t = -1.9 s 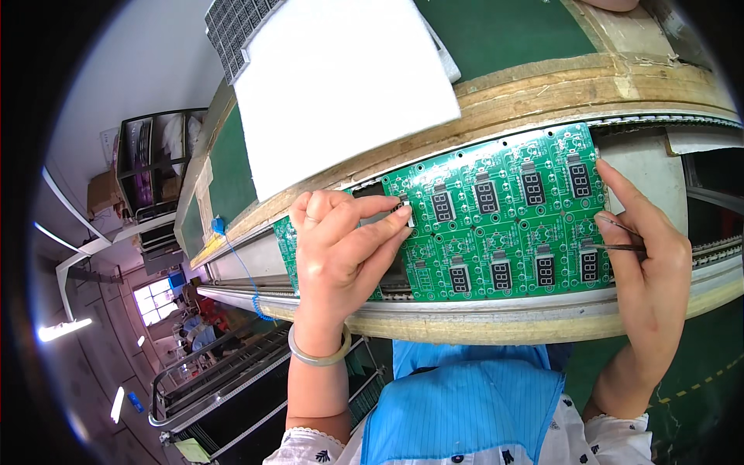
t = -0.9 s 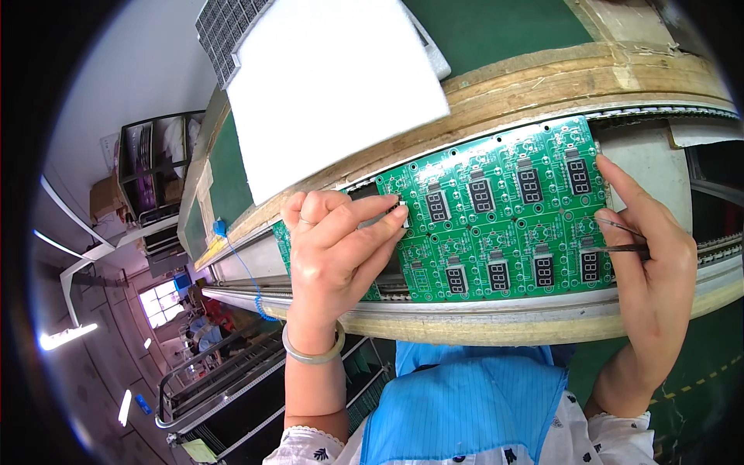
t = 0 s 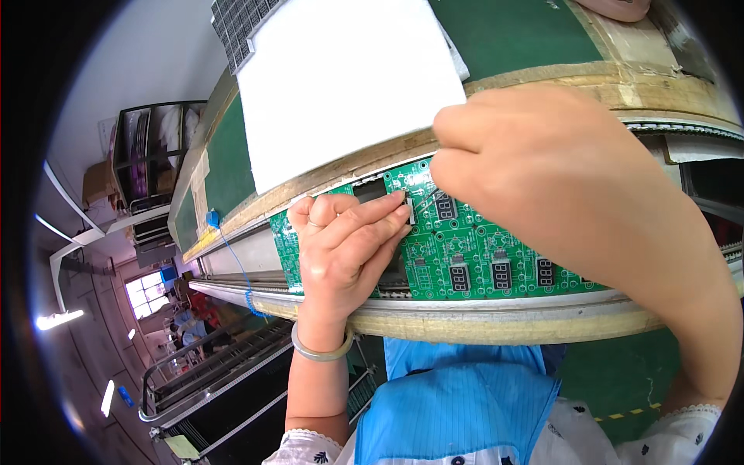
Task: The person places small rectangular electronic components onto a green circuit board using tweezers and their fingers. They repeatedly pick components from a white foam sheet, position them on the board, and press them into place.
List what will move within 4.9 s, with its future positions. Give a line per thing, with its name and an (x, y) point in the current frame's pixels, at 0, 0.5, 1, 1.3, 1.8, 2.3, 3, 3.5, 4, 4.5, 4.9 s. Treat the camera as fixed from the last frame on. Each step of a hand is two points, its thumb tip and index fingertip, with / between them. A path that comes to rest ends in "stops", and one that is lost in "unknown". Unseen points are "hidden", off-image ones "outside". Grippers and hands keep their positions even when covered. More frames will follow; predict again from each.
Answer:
black metal tweezers: (431, 196) (428, 211) (428, 209) (428, 208) (428, 207) (423, 208) (521, 104) (498, 11) hidden hidden hidden
small seven-segment display: hidden hidden hidden hidden hidden hidden hidden hidden hidden (285, 26) (269, 30)
left hand: (402, 228)/(402, 214) (401, 233)/(402, 215) (402, 233)/(402, 215) (402, 233)/(400, 214) (403, 231)/(401, 215) (403, 230)/(403, 215) (398, 224)/(399, 213) (314, 191)/(297, 172) (382, 152)/(336, 101) (395, 144)/(338, 96) (380, 143)/(330, 99)
right hand: (479, 199)/(476, 178) (464, 217)/(486, 211) (460, 211)/(482, 207) (463, 220)/(482, 215) (464, 209)/(477, 202) (457, 207)/(470, 200) (530, 121)/(490, 86) (542, 44)/(527, 20) (291, 45)/(283, 30) (294, 32)/(280, 23) (262, 28)/(272, 22)

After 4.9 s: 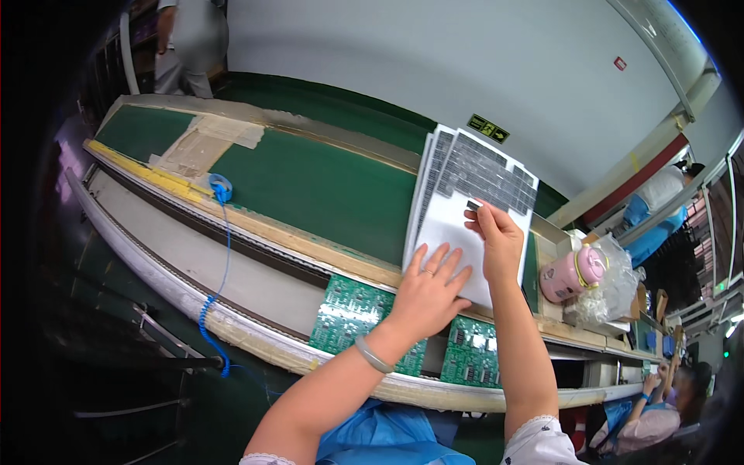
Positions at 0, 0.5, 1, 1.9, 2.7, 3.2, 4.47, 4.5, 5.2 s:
small seven-segment display: (473, 206) (485, 347) (466, 399) (451, 369) (447, 369) (437, 369) stops
left hand: (464, 301)/(469, 268) (480, 348)/(483, 355) (445, 416)/(448, 401) (439, 404)/(440, 386) (433, 380)/(444, 368) (428, 378)/(440, 369) stops
right hand: (480, 208)/(473, 201) (477, 360)/(490, 347) (467, 408)/(475, 397) (456, 381)/(457, 371) (518, 373)/(521, 360) stops

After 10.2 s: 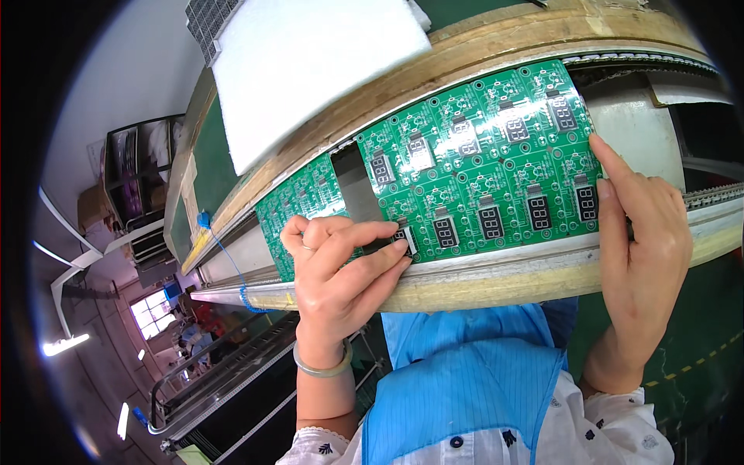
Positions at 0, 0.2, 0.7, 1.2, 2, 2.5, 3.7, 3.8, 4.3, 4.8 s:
small seven-segment display: (403, 241) (403, 240) (405, 240) (305, 246) (243, 236) (252, 127) (242, 142) stops
small seven-segment display: hidden hidden hidden hidden hidden hidden outside outside (403, 334) (437, 228)
left hand: (399, 260)/(398, 248) (395, 261)/(394, 247) (399, 256)/(397, 247) (291, 262)/(309, 217) (238, 244)/(256, 211) (258, 137)/(255, 125) (304, 145)/(266, 106) (276, 154)/(244, 117) (397, 332)/(428, 333) (443, 290)/(425, 258)
right hand: (611, 183)/(595, 137) (611, 183)/(596, 137) (612, 184)/(596, 138) (611, 182)/(598, 139) (593, 131)/(572, 82) outside outside outside (413, 351)/(389, 343) (461, 243)/(436, 232)

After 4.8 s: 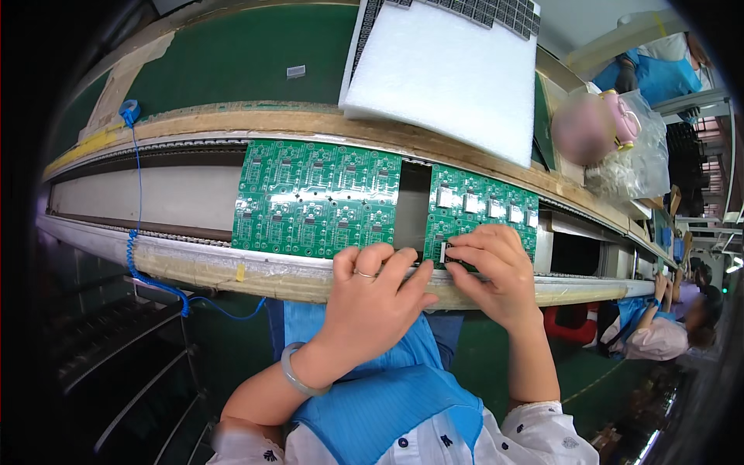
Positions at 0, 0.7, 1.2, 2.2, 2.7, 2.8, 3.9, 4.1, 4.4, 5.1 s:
small seven-segment display: (444, 251) (437, 250) (436, 249) (437, 249) (439, 248) (439, 248) (439, 249) (439, 249) (433, 249) (416, 254)
left hand: (423, 300)/(427, 270) (429, 300)/(422, 268) (428, 299)/(422, 268) (425, 292)/(425, 266) (426, 293)/(425, 266) (426, 293)/(425, 266) (427, 292)/(426, 267) (422, 289)/(424, 263) (421, 267)/(433, 247) (400, 268)/(418, 254)
right hand: (452, 266)/(454, 252) (448, 266)/(445, 250) (448, 264)/(447, 250) (450, 263)/(449, 248) (452, 263)/(451, 248) (452, 263)/(450, 248) (449, 267)/(448, 253) (481, 264)/(484, 249) (546, 252)/(552, 233) (528, 258)/(530, 234)

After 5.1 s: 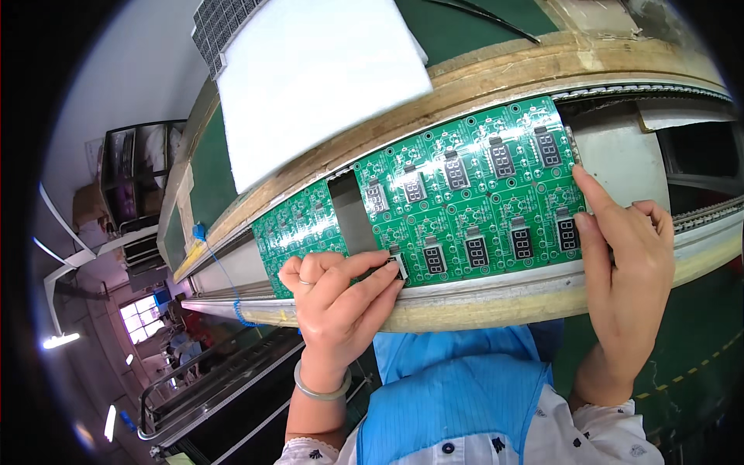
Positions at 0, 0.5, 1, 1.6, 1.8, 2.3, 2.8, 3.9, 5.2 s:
green circuit board with digit displays: (467, 201) (467, 201) (467, 201) (453, 206) (477, 208) (719, 158) hidden hidden hidden
green circuit board without displays: (298, 235) (298, 235) (298, 235) (322, 233) (325, 233) (384, 215) (432, 209) stops
small seven-segment display: (377, 198) (377, 198) (377, 198) (383, 196) (417, 184) (675, 127) hidden hidden hidden
left hand: (393, 282)/(392, 269) (394, 280)/(396, 268) (400, 289)/(398, 270) (280, 278)/(276, 261) (290, 278)/(284, 261) (345, 265)/(325, 235) (376, 241)/(345, 198) (396, 140)/(340, 74) (398, 123)/(343, 67)
right hand: (592, 213)/(580, 170) (592, 215)/(580, 171) (595, 215)/(586, 177) (375, 304)/(382, 270) (407, 290)/(425, 257) (654, 182)/(662, 176) (644, 137)/(643, 128) outside outside

